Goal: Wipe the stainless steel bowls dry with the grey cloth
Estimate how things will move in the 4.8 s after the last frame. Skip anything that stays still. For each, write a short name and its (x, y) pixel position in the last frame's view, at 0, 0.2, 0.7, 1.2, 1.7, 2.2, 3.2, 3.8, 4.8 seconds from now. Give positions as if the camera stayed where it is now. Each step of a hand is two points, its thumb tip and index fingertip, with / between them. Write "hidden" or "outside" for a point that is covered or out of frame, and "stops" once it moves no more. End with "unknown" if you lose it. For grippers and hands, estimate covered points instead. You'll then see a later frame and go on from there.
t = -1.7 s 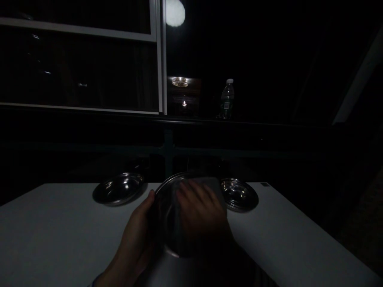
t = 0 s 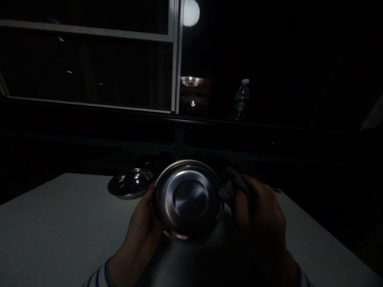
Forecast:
stainless steel bowl: (189, 199) (190, 201) (181, 193) (188, 201) (191, 213) (183, 203) (181, 202) (177, 193) (185, 203)
grey cloth: (235, 187) (214, 186) (186, 200) (192, 203) (195, 185) (192, 197) (190, 198) (189, 197) (200, 189)
left hand: (161, 188)/(168, 183) (162, 189)/(167, 184) (153, 187)/(159, 181) (160, 188)/(169, 187) (168, 190)/(176, 191) (159, 189)/(169, 187) (157, 190)/(166, 185) (152, 188)/(162, 182) (159, 190)/(170, 186)
right hand: (242, 192)/(239, 174) (217, 199)/(211, 187) (192, 219)/(180, 206) (189, 217)/(180, 204) (193, 209)/(185, 193) (193, 212)/(184, 194) (188, 222)/(177, 206) (193, 220)/(180, 206) (197, 212)/(187, 197)

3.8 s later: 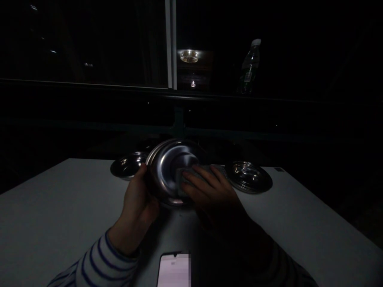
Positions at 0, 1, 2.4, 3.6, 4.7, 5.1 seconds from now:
stainless steel bowl: (178, 173) (186, 182) (190, 190) (185, 183) (193, 197) (195, 196)
grey cloth: (190, 176) (201, 168) (195, 171) (193, 179) (202, 166) (195, 166)
left hand: (151, 169)/(161, 163) (159, 170)/(170, 167) (163, 170)/(174, 169) (161, 171)/(171, 168) (172, 172)/(183, 182) (173, 172)/(183, 187)
right hand: (195, 197)/(181, 184) (199, 189)/(188, 176) (204, 186)/(193, 172) (193, 196)/(182, 181) (208, 179)/(197, 165) (200, 185)/(189, 171)

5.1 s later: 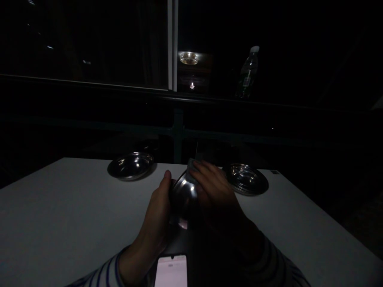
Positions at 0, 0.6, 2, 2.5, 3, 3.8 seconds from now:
stainless steel bowl: (194, 197) (192, 197) (190, 191) (190, 194) (189, 192) (188, 179)
grey cloth: (194, 167) (195, 181) (193, 181) (190, 172) (202, 167) (219, 157)
left hand: (172, 173)/(182, 187) (170, 176)/(179, 185) (162, 169)/(174, 173) (161, 172)/(168, 189) (160, 169)/(168, 172) (157, 167)/(164, 165)
right hand: (200, 186)/(189, 172) (173, 212)/(166, 193) (175, 219)/(164, 198) (191, 197)/(184, 176) (210, 185)/(198, 165) (225, 170)/(219, 150)

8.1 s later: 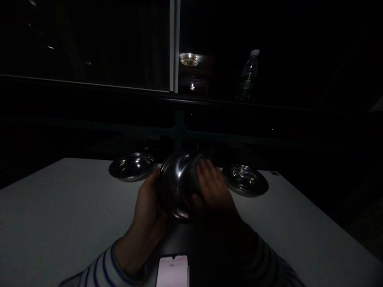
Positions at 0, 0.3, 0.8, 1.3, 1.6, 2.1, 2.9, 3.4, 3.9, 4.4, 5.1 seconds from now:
stainless steel bowl: (188, 186) (189, 185) (194, 189) (187, 188) (191, 192) (195, 198) (179, 175) (183, 172) (185, 180) (194, 194) (192, 180)
grey cloth: (198, 170) (185, 190) (210, 164) (187, 194) (186, 179) (198, 167) (190, 189) (212, 171) (189, 192) (195, 171) (225, 158)
left hand: (164, 172)/(173, 170) (165, 172)/(173, 172) (174, 176)/(181, 181) (162, 168)/(174, 175) (168, 169)/(184, 185) (172, 173)/(190, 192) (153, 169)/(163, 160) (154, 169)/(163, 153) (164, 170)/(172, 169) (170, 170)/(182, 193) (161, 167)/(168, 165)
right hand: (192, 197)/(194, 169) (173, 221)/(165, 198) (211, 179)/(208, 158) (171, 223)/(161, 207) (186, 204)/(179, 184) (199, 188)/(192, 171) (179, 219)/(166, 204) (203, 195)/(209, 171) (176, 222)/(164, 203) (195, 199)/(188, 176) (229, 169)/(223, 148)

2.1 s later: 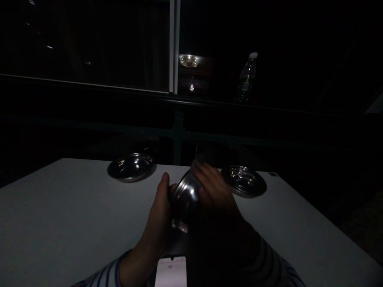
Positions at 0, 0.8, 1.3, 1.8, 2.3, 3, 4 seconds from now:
stainless steel bowl: (194, 199) (179, 176) (182, 173) (184, 181) (193, 195) (191, 181) (180, 175)
grey cloth: (197, 168) (189, 190) (211, 172) (188, 193) (194, 172) (224, 159) (185, 191)
left hand: (171, 174)/(189, 193) (152, 170)/(162, 161) (153, 170)/(162, 154) (164, 171)/(171, 170) (169, 171)/(181, 194) (161, 168)/(167, 166) (158, 166)/(167, 163)
right hand: (198, 189)/(191, 172) (178, 220)/(165, 205) (202, 196)/(208, 172) (175, 223)/(163, 204) (194, 200)/(187, 177) (228, 171)/(222, 150) (190, 209)/(178, 195)

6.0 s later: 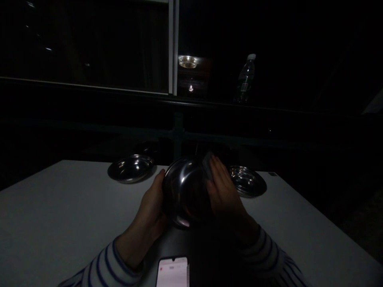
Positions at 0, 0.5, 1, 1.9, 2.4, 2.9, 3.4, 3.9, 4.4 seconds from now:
stainless steel bowl: (190, 193) (185, 187) (193, 191) (184, 187) (183, 184) (193, 200) (189, 183) stops
grey cloth: (208, 166) (181, 198) (217, 167) (186, 196) (188, 197) (193, 174) (220, 163) (187, 198) (201, 169)
left hand: (171, 173)/(179, 176) (161, 169)/(173, 172) (166, 169)/(186, 185) (165, 173)/(173, 173) (162, 170)/(170, 167) (176, 175)/(190, 187) (160, 168)/(168, 165) unknown
right hand: (207, 183)/(205, 160) (171, 228)/(158, 210) (224, 172)/(215, 159) (175, 224)/(161, 210) (178, 221)/(166, 210) (197, 195)/(189, 176) (226, 172)/(219, 153) (175, 220)/(165, 203) (200, 192)/(194, 170)

